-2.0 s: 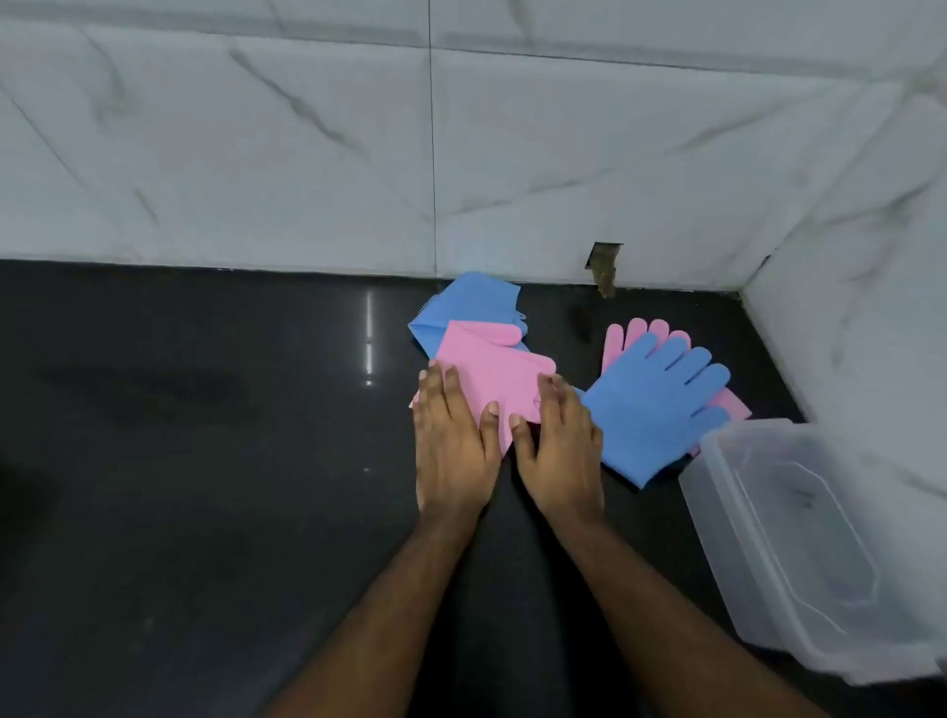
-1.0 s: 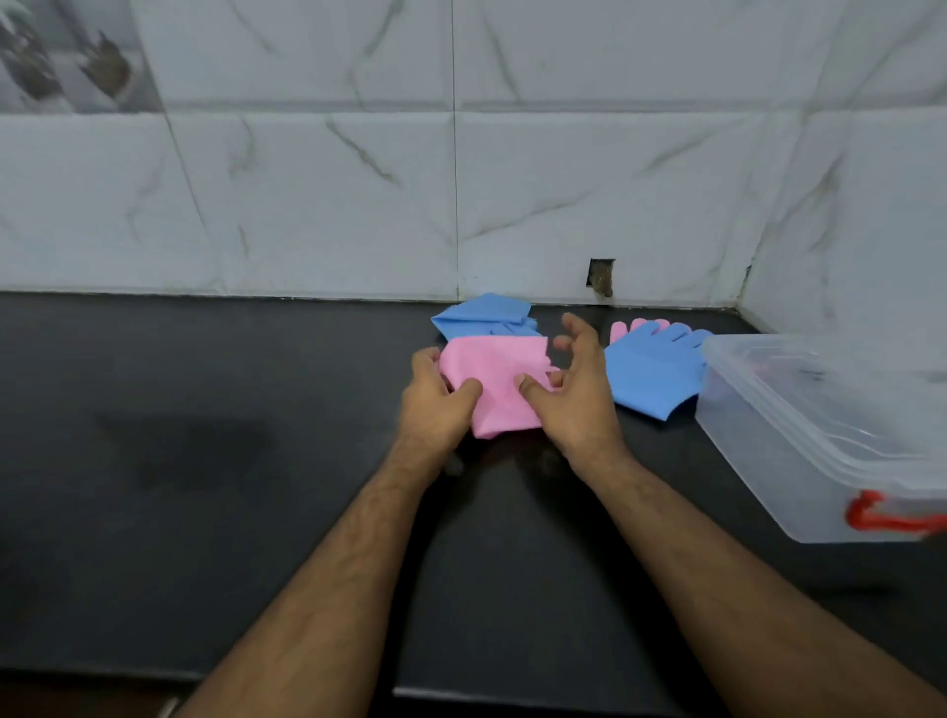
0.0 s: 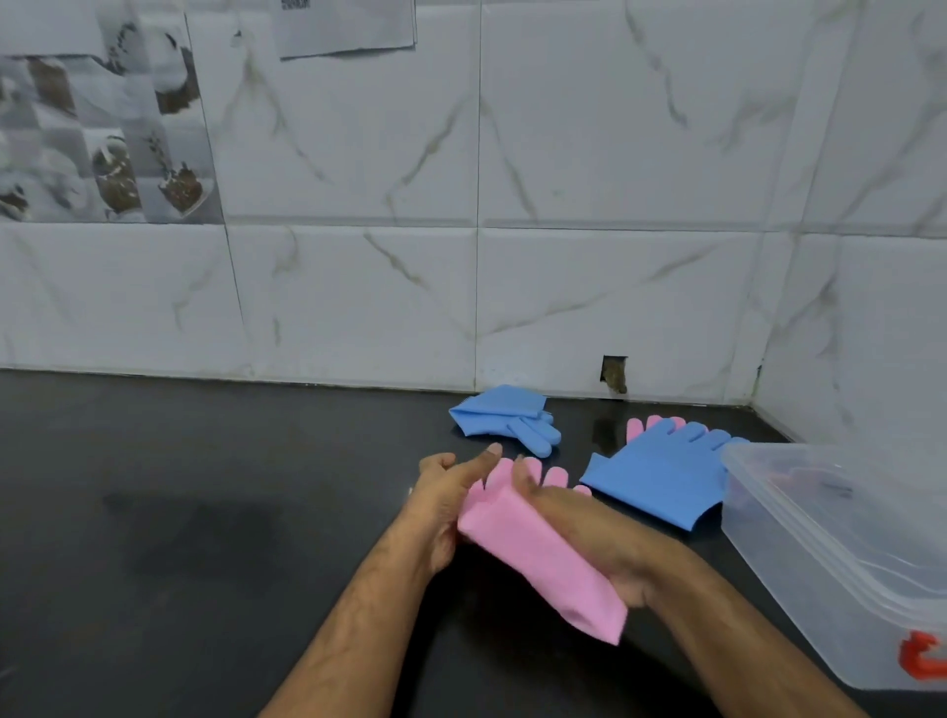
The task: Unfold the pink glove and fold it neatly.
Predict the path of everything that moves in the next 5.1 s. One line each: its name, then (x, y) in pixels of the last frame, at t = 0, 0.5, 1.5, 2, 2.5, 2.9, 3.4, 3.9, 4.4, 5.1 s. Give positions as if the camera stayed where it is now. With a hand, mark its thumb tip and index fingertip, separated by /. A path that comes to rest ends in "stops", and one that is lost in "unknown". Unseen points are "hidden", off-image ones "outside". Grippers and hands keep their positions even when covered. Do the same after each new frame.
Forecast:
pink silicone glove: (530, 545) (506, 579) (547, 643) (542, 658) stops
pink silicone glove: (648, 426) (648, 426) (648, 426) (648, 426) (648, 426) (648, 426) (648, 426) (648, 426) (670, 447) (563, 441)
blue silicone glove: (666, 471) (666, 471) (666, 471) (669, 460) (649, 446) (503, 420) (481, 410) (492, 423) (479, 437) (479, 437)
left hand: (503, 451)/(468, 460) (520, 487)/(508, 503) (517, 472)/(507, 471) (492, 444)/(485, 483) (543, 445)/(535, 429) (532, 451)/(502, 395) (490, 414)/(453, 388) (516, 434)/(514, 452) (559, 450)/(548, 473) (543, 447)/(522, 409)
right hand: (510, 462)/(490, 507) (500, 616)/(490, 650) (536, 504)/(551, 484) (604, 495)/(623, 463) (639, 438)/(633, 444) (537, 444)/(517, 422) (558, 463)/(560, 430) (601, 480)/(633, 477) (597, 447)/(629, 431) (583, 408)/(588, 394)

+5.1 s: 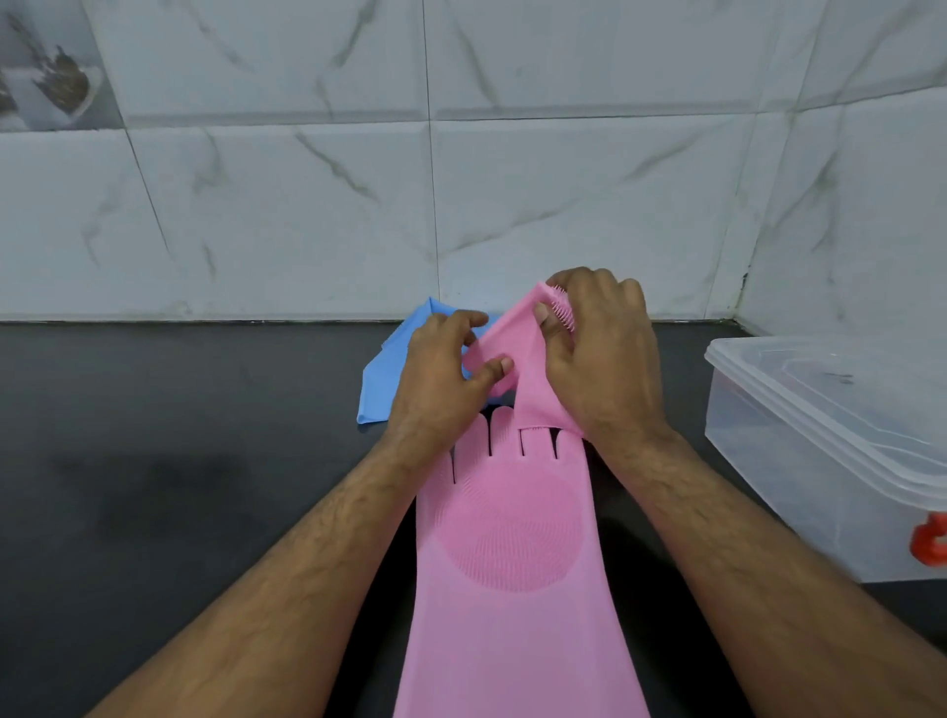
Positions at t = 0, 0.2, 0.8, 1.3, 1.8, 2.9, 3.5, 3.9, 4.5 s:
pink silicone glove: (533, 355) (548, 347) (449, 334) (425, 370) (469, 380) hidden hidden outside (482, 717)
left hand: (507, 357)/(483, 318) (478, 329)/(452, 326) (428, 288)/(489, 352) (451, 324)/(449, 320) (462, 337)/(480, 345) (459, 450)/(459, 430) (445, 450)/(440, 407) (464, 436)/(463, 396) (460, 447)/(424, 382)
right hand: (550, 303)/(555, 288) (574, 280)/(587, 280) (573, 311)/(562, 301) (601, 275)/(509, 340) (515, 356)/(495, 366) (523, 488)/(551, 406) (547, 392)/(557, 381) (542, 412)/(526, 411) (506, 434)/(516, 411)

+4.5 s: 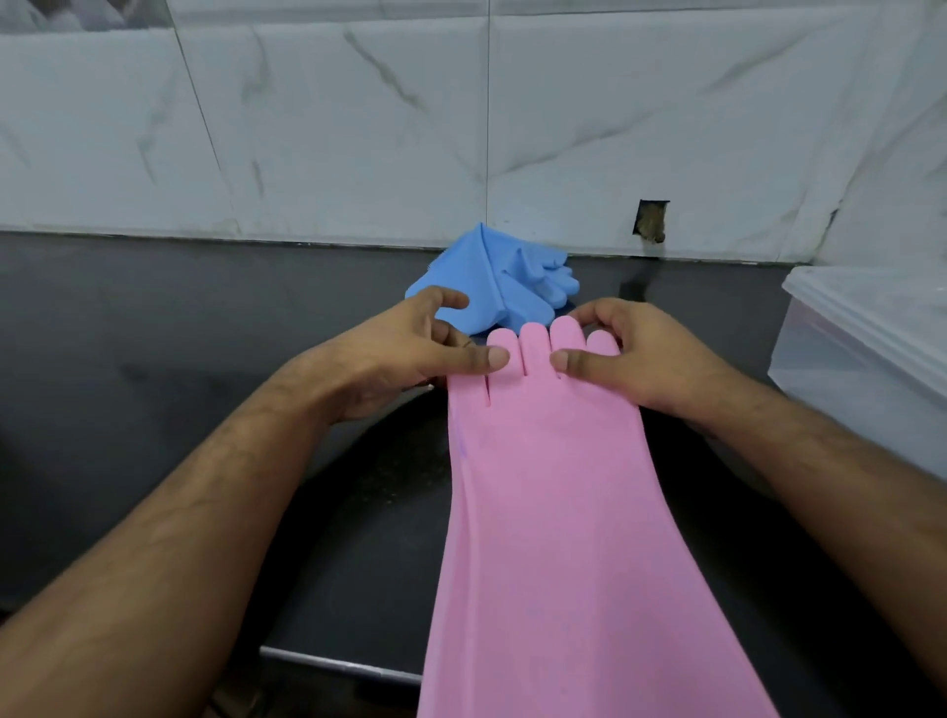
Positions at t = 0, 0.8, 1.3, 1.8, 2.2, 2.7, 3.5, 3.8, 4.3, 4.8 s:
pink silicone glove: (550, 526) (550, 526) (550, 526) (550, 526) (550, 526) (550, 526) (550, 526) (550, 526) (582, 491) (598, 506)
pink silicone glove: (565, 515) (543, 508) (536, 519) (533, 518) (533, 518) (536, 520) (567, 495) (567, 481) (572, 481) (589, 499)
left hand: (506, 360)/(470, 300) (491, 364)/(507, 334) (484, 381)/(509, 357) (503, 356)/(502, 336) (502, 353)/(494, 312) (487, 346)/(489, 329) (496, 348)/(495, 354) (489, 328)/(488, 341) (475, 404)/(449, 375) (517, 518)/(486, 461)
right hand: (552, 355)/(563, 335) (571, 324)/(570, 331) (570, 326)/(567, 331) (587, 326)/(573, 349) (597, 335)/(599, 340) (590, 344)/(598, 356) (607, 334)/(611, 340) (646, 314)/(641, 353) (656, 455)/(671, 490) (664, 524)/(684, 535)

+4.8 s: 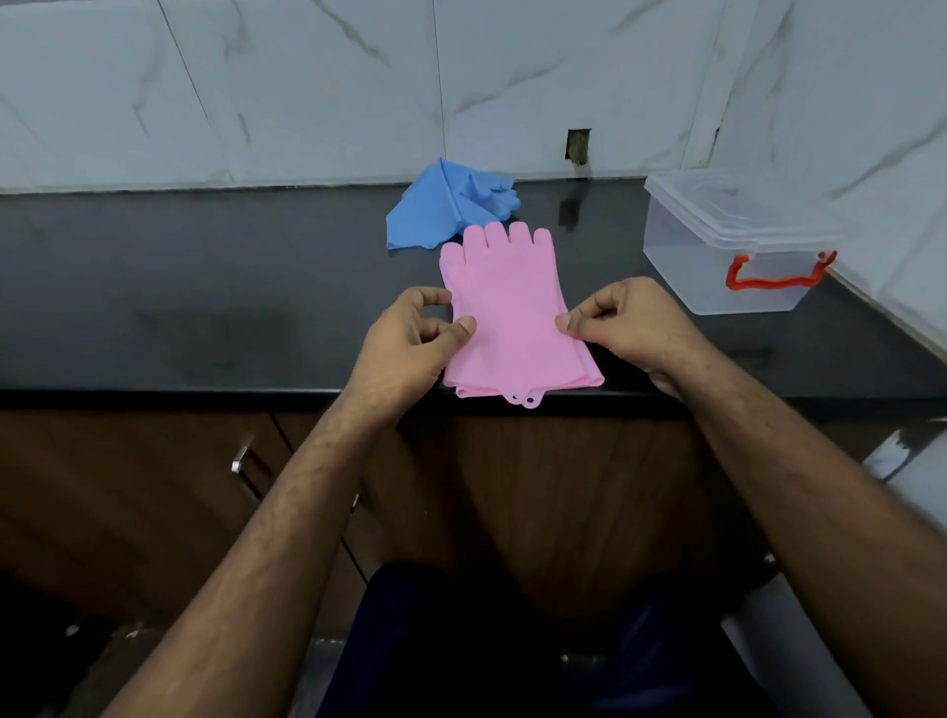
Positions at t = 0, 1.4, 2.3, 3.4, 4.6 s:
left hand: (469, 316)/(451, 297) (480, 336)/(487, 343) (458, 357)/(492, 305) (516, 321)/(487, 276) (509, 397)/(508, 374)
right hand: (553, 323)/(566, 330) (581, 320)/(583, 309) (575, 301)/(573, 304) (543, 284)/(527, 280) (594, 368)/(588, 357)

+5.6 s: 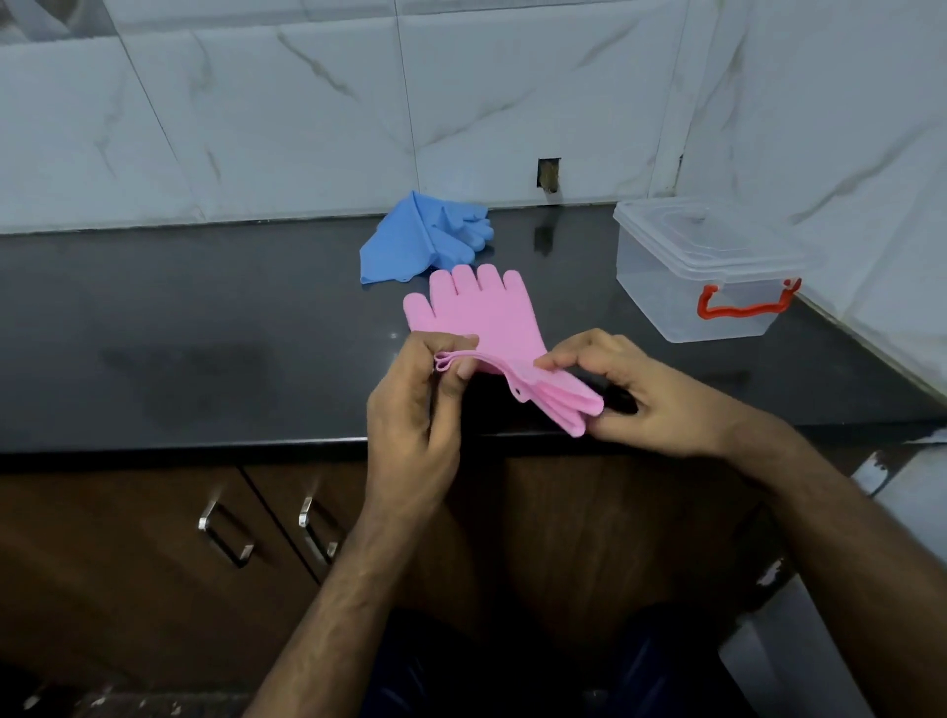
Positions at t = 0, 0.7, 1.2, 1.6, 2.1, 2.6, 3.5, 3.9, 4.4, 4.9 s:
pink silicone glove: (491, 338) (546, 416) (534, 406) (517, 381) (495, 369) (493, 369) (479, 352) (486, 359) (476, 351) (460, 351)
pink silicone glove: (491, 333) (546, 412) (534, 402) (519, 378) (497, 366) (496, 366) (479, 347) (485, 354) (475, 346) (459, 346)
left hand: (461, 352)/(472, 352) (561, 454)/(549, 411) (497, 419)/(503, 414) (473, 388)/(492, 404) (454, 373)/(473, 385) (445, 378)/(473, 372) (422, 354)/(428, 382) (427, 333)/(438, 381) (500, 422)/(463, 359) (491, 426)/(471, 382)
right hand: (578, 423)/(539, 369) (584, 414)/(566, 398) (594, 382)/(586, 370) (577, 351)/(564, 358) (550, 325)/(537, 332) (545, 325)/(537, 328) (518, 321)/(544, 346) (523, 314)/(551, 349) (516, 311)/(542, 347) (509, 331)/(505, 311)

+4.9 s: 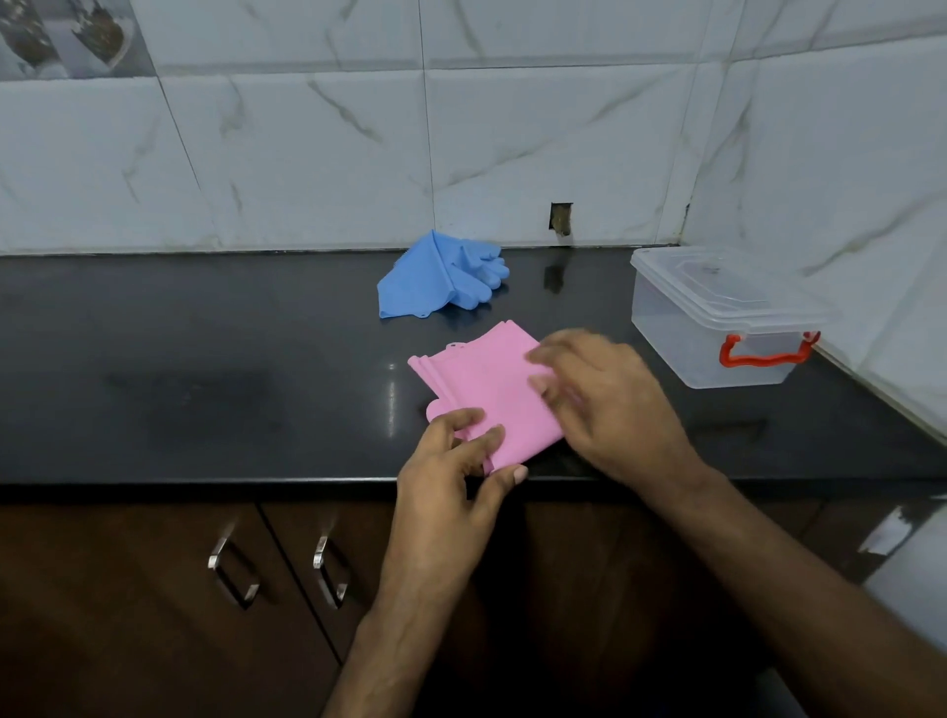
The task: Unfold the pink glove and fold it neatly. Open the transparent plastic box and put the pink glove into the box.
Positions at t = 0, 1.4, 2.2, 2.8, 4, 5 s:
pink silicone glove: (491, 392) (413, 379) (398, 386) stops
pink silicone glove: (491, 388) (412, 376) (398, 383) stops
transparent plastic box with red handle: (725, 315) (725, 315) (725, 315) (725, 315) (667, 315) (610, 362)
left hand: (520, 469)/(498, 422) (365, 416)/(368, 402) (538, 433)/(524, 403) (661, 335)/(623, 328) (587, 254)/(574, 274) (563, 357)/(489, 328)
right hand: (539, 374)/(534, 353) (455, 364)/(471, 377) (556, 412)/(561, 400) (700, 411)/(755, 368) (667, 393)/(763, 308) (699, 350)/(695, 327)

